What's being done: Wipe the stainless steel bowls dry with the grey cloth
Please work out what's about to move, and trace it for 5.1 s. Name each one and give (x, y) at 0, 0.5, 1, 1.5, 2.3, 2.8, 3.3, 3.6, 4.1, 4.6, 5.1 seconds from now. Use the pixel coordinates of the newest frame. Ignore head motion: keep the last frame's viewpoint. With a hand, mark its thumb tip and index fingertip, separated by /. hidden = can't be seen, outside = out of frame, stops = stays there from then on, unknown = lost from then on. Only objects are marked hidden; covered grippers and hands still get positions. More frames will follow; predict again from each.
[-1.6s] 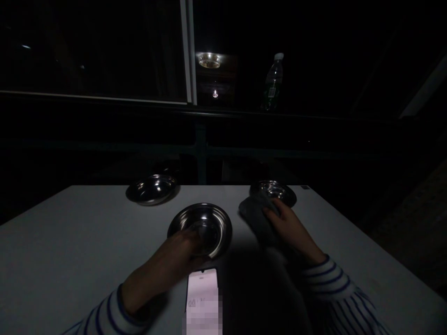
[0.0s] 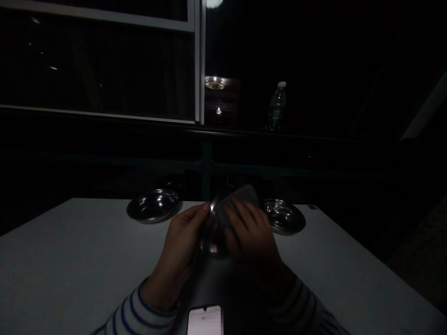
grey cloth: (239, 207) (231, 211) (238, 207) (239, 208) (239, 210) (240, 212) (234, 215) (241, 211) (235, 215) (233, 215) (240, 211)
stainless steel bowl: (220, 224) (216, 223) (219, 227) (219, 231) (220, 230) (217, 227) (220, 230) (220, 231) (222, 231) stops
left hand: (215, 206)/(217, 211) (212, 205)/(215, 213) (214, 203)/(221, 219) (210, 202)/(221, 218) (215, 206)/(217, 224) (213, 208)/(215, 216) (213, 208)/(216, 217) (215, 208)/(217, 217) (218, 208)/(216, 228) (216, 206)/(215, 228) (214, 204)/(218, 226)
right hand: (227, 228)/(223, 208) (222, 235)/(218, 214) (228, 228)/(224, 210) (227, 232)/(222, 214) (229, 232)/(225, 214) (232, 232)/(228, 214) (226, 245)/(220, 226) (237, 227)/(232, 211) (228, 239)/(222, 222) (224, 248)/(217, 230) (233, 234)/(228, 218)

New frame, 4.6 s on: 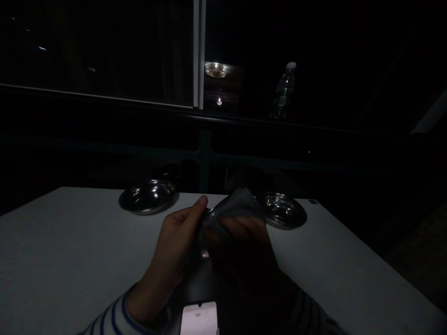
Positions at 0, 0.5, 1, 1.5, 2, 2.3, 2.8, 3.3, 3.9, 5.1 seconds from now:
grey cloth: (232, 209) (240, 205) (244, 205) (234, 210) (242, 208) (241, 206) (241, 207) (235, 208) (242, 207) (241, 211)
left hand: (213, 200)/(211, 224) (210, 197)/(215, 221) (213, 201)/(213, 227) (213, 203)/(213, 219) (213, 202)/(215, 217) (210, 200)/(213, 215) (208, 202)/(211, 214) (212, 203)/(212, 224) (209, 199)/(212, 226) (204, 196)/(206, 214)
right hand: (221, 246)/(213, 226) (231, 230)/(226, 212) (241, 220)/(234, 204) (226, 238)/(220, 218) (227, 238)/(222, 218) (227, 239)/(221, 221) (232, 225)/(226, 209) (223, 236)/(217, 218) (236, 221)/(230, 209) (236, 226)/(231, 207)

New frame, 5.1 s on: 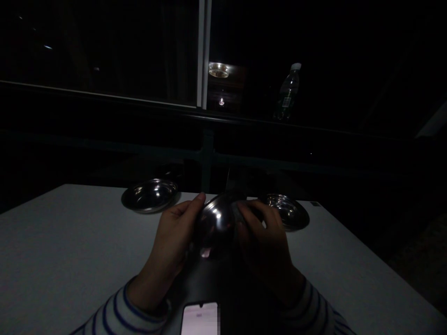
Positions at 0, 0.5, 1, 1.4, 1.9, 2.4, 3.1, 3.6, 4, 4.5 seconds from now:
left hand: (208, 195)/(209, 214) (206, 195)/(211, 208) (208, 196)/(210, 211) (208, 197)/(211, 211) (213, 199)/(214, 214) (219, 202)/(221, 222) (221, 206)/(222, 224) (222, 206)/(223, 224) (217, 203)/(215, 226) (214, 201)/(213, 227)
right hand: (238, 226)/(234, 207) (247, 221)/(243, 203) (240, 226)/(236, 207) (227, 245)/(222, 225) (223, 246)/(217, 226) (240, 227)/(235, 210) (235, 232)/(229, 212) (244, 222)/(238, 208) (239, 224)/(234, 207) (240, 226)/(233, 209)

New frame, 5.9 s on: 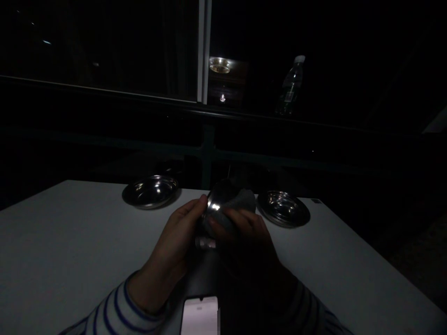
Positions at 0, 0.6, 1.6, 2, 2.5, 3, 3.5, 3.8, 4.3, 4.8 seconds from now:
grey cloth: (233, 209) (245, 204) (248, 204) (248, 199) (246, 201) (246, 205) (248, 204) (243, 205) (249, 201) (251, 205)
stainless steel bowl: (220, 215) (221, 218) (223, 227) (224, 227) (223, 225) (225, 225) (226, 227) (226, 223) (228, 223) (230, 223)
left hand: (212, 199)/(216, 207) (213, 200)/(220, 204) (212, 202)/(221, 207) (215, 203)/(222, 210) (218, 203)/(223, 211) (220, 205)/(225, 214) (220, 202)/(223, 218) (216, 199)/(218, 217) (220, 200)/(221, 219) (224, 204)/(226, 219)
right hand: (224, 236)/(216, 216) (232, 228)/(225, 211) (248, 214)/(240, 198) (242, 223)/(233, 206) (237, 226)/(230, 208) (230, 232)/(226, 211) (235, 226)/(230, 207) (233, 231)/(225, 213) (243, 223)/(234, 206) (246, 219)/(237, 203)

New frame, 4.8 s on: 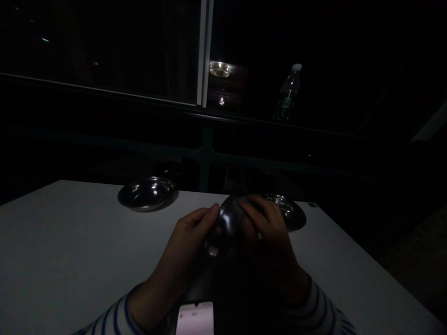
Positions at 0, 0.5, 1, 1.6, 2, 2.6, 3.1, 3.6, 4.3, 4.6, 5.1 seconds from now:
left hand: (222, 207)/(224, 222) (222, 207)/(223, 224) (224, 209)/(225, 226) (222, 207)/(222, 223) (219, 206)/(216, 225) (217, 207)/(215, 224) (222, 207)/(219, 226) (220, 206)/(223, 219) (225, 213)/(234, 211) (228, 217)/(236, 214) (222, 209)/(231, 217)
right hand: (244, 223)/(235, 206) (244, 219)/(237, 206) (249, 217)/(242, 203) (232, 235)/(225, 215) (239, 227)/(232, 209) (230, 237)/(224, 220) (243, 222)/(236, 209) (256, 211)/(246, 199) (249, 218)/(241, 204) (245, 221)/(237, 207) (255, 209)/(248, 198)

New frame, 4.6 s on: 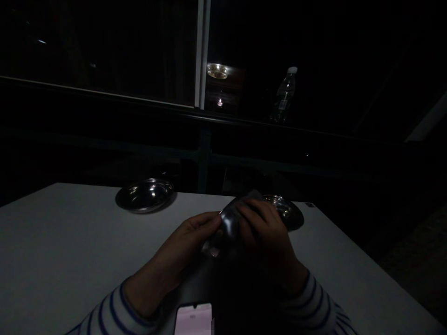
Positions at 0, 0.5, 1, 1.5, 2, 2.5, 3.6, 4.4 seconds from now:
grey cloth: (246, 204) (251, 207) (249, 208) (264, 209) (264, 204) (251, 208) (253, 204) (242, 207)
left hand: (225, 219)/(233, 216) (219, 212)/(228, 219) (217, 211)/(224, 220) (210, 207)/(212, 220) (211, 211)/(211, 224) (218, 214)/(221, 225) (209, 203)/(211, 219) (210, 205)/(210, 221)
right hand: (242, 223)/(234, 209) (252, 211)/(245, 200) (253, 216)/(242, 202) (269, 211)/(261, 197) (259, 223)/(252, 210) (238, 239)/(231, 221) (241, 227)/(232, 211) (230, 239)/(218, 223)

